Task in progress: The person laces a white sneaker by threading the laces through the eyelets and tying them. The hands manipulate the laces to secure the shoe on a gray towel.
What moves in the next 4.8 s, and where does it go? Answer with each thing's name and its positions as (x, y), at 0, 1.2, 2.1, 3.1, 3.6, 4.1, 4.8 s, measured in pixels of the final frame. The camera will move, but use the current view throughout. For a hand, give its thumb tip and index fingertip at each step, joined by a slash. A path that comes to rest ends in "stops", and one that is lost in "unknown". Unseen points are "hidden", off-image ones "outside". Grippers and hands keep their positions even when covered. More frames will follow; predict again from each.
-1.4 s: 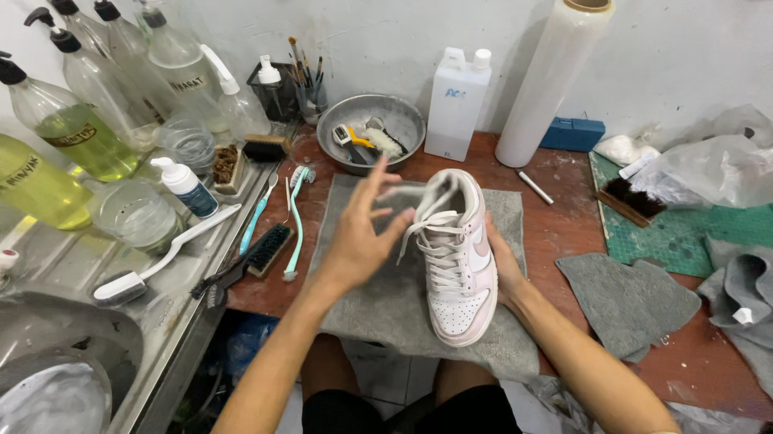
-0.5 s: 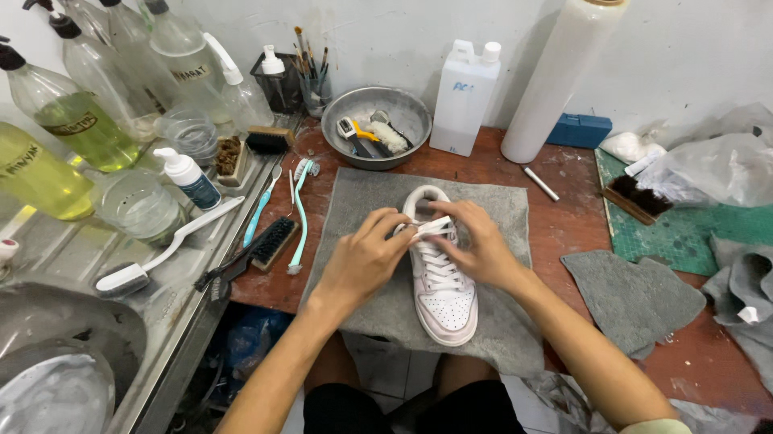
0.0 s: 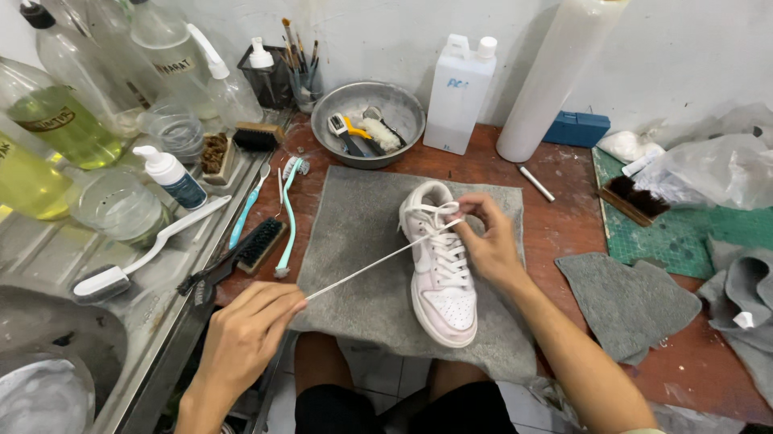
white and pink sneaker: (440, 265) (434, 271) (444, 270) (446, 269) (446, 272) (446, 271) (451, 284)
white shoelace: (437, 241) (432, 259) (443, 264) (442, 263) (446, 267) (447, 267) (445, 285)
left hand: (301, 311)/(307, 308) (403, 260)/(404, 241) (425, 272)/(421, 267) (405, 254)/(415, 227) (412, 254)/(417, 239) (414, 257)/(416, 240) unknown
right hand: (450, 226)/(454, 210) (491, 208)/(492, 198) (444, 236)/(441, 238) (436, 245)/(438, 244) (426, 253)/(425, 247) (426, 255)/(429, 244) (428, 252)/(431, 256)

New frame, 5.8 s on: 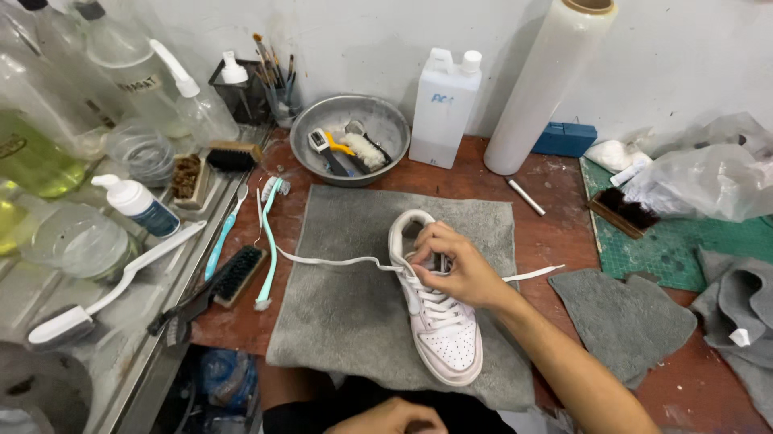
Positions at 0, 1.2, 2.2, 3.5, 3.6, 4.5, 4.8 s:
white and pink sneaker: (435, 301) (442, 288) (438, 291) (443, 279) stops
white shoelace: (435, 298) (441, 277) (438, 280) (447, 257) stops
left hand: outside (428, 257)/(430, 255) (427, 226)/(432, 219) (416, 268)/(420, 260) (409, 267)/(415, 260) (415, 266)/(413, 263) (418, 265)/(420, 260)
right hand: (410, 276)/(415, 272) (443, 239)/(448, 245) (422, 252)/(421, 248) (465, 202)/(465, 201) (460, 205)/(460, 204) (471, 202)/(473, 202) (479, 204)/(482, 204)

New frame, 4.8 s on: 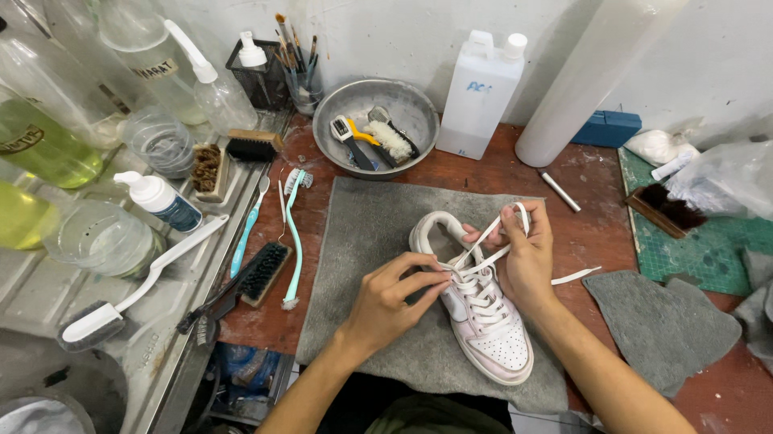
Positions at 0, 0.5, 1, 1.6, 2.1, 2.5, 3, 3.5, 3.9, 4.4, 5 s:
white shoelace: (476, 275) (475, 279) (474, 280) (477, 281) (477, 281) (477, 280) (476, 279) (474, 290) (472, 298) stops
left hand: (447, 290)/(450, 285) (442, 294)/(445, 293) (441, 298)/(441, 298) (444, 292)/(440, 297) (451, 292)/(441, 293) (444, 298)/(445, 285) (451, 308)/(449, 286) (445, 301)/(444, 293) (435, 300)/(433, 299) (440, 302)/(433, 300) (444, 301)/(434, 299)
right hand: (508, 215)/(510, 215) (500, 222)/(502, 222) (498, 223)/(498, 225) (508, 219)/(510, 220) (502, 221)/(505, 222) (503, 219)/(506, 219) (504, 218)/(508, 219) (464, 258)/(463, 235) (453, 291)/(443, 284) (451, 290)/(454, 285) (455, 289)/(465, 289)

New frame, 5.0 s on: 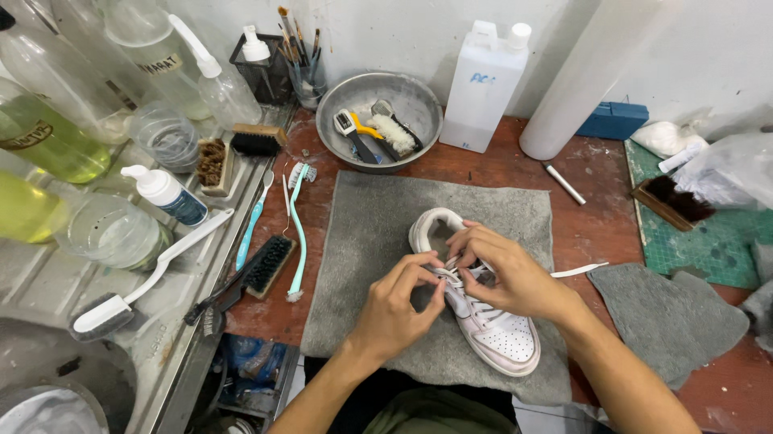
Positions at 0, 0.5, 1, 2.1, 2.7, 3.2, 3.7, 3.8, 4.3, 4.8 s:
left hand: (446, 292)/(436, 290) (439, 290)/(447, 283) (433, 289)/(445, 288) (423, 295)/(436, 291) (437, 287)/(447, 286) (440, 283)/(451, 284) (444, 289)/(448, 287) (446, 289)/(448, 288) (443, 289)/(449, 290) (449, 293)/(445, 296)
right hand: (457, 280)/(467, 280) (455, 277)/(456, 275) (454, 276)/(454, 272) (449, 280)/(450, 276) (450, 278)/(452, 275) (454, 282)/(447, 277) (453, 280)/(452, 276) (453, 279)/(453, 274) (454, 286)/(447, 283) (456, 287)/(447, 283)

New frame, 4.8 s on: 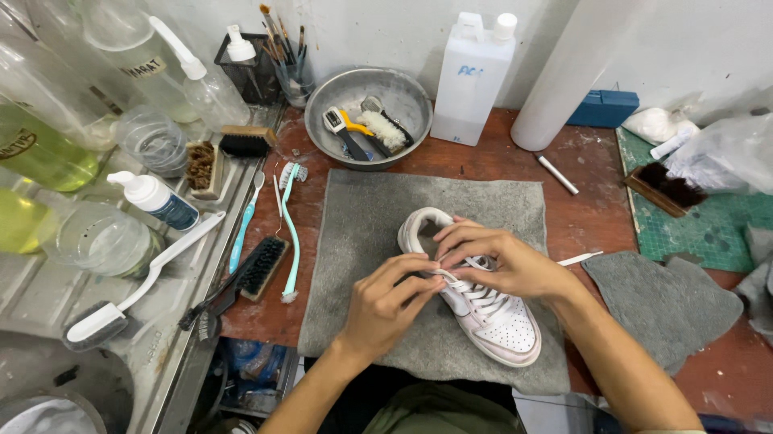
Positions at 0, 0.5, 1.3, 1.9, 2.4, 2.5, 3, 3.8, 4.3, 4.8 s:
white shoelace: (475, 288) (475, 288) (485, 268) (475, 292) stops
left hand: (443, 290)/(439, 293) (443, 292)/(444, 275) (462, 292)/(454, 284) (462, 278)/(462, 267) (468, 261)/(468, 258) (469, 262)/(468, 259) (472, 263)/(470, 258) (475, 269)/(472, 260) (473, 267)/(472, 260) (475, 270)/(474, 249)
right hand: (450, 283)/(441, 280) (448, 282)/(443, 281) (640, 160)/(652, 151) (492, 268)/(482, 248) (485, 255)/(480, 249) (487, 255)/(479, 248) (481, 250)/(472, 249) (481, 253)/(475, 251) stops

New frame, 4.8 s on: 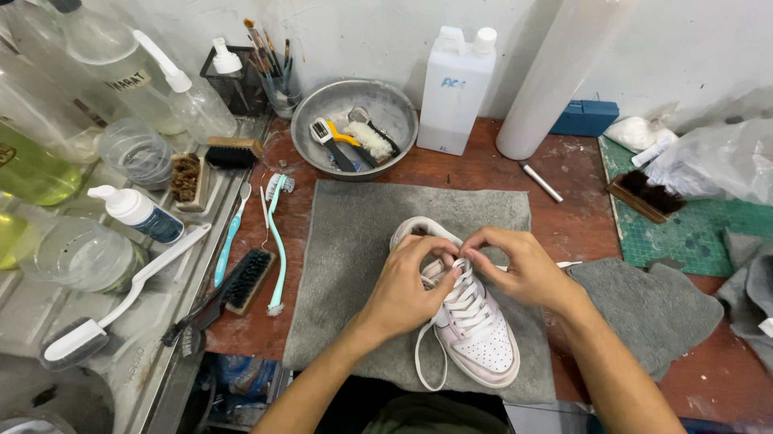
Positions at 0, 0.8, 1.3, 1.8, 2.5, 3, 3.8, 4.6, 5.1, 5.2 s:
white shoelace: (460, 300) (459, 302) (459, 300) (458, 297) (455, 294) (454, 284) (472, 296) (456, 305) (446, 305) (439, 299)
left hand: (459, 280)/(458, 259) (462, 272)/(461, 267) (462, 274)/(459, 266) (456, 269)/(443, 240) (446, 279)/(444, 249) (396, 254)/(400, 252) (462, 308)/(433, 292) (426, 296)/(435, 285) (396, 274)/(416, 252) (371, 239)/(382, 218)
right hand: (467, 260)/(463, 261) (465, 260)/(464, 261) (467, 260)/(465, 260) (467, 258)/(466, 257) (466, 258)/(465, 260) (479, 250)/(475, 251) (526, 294)/(535, 296) (467, 308)/(450, 278) (451, 296)/(443, 287) (446, 298)/(435, 294)

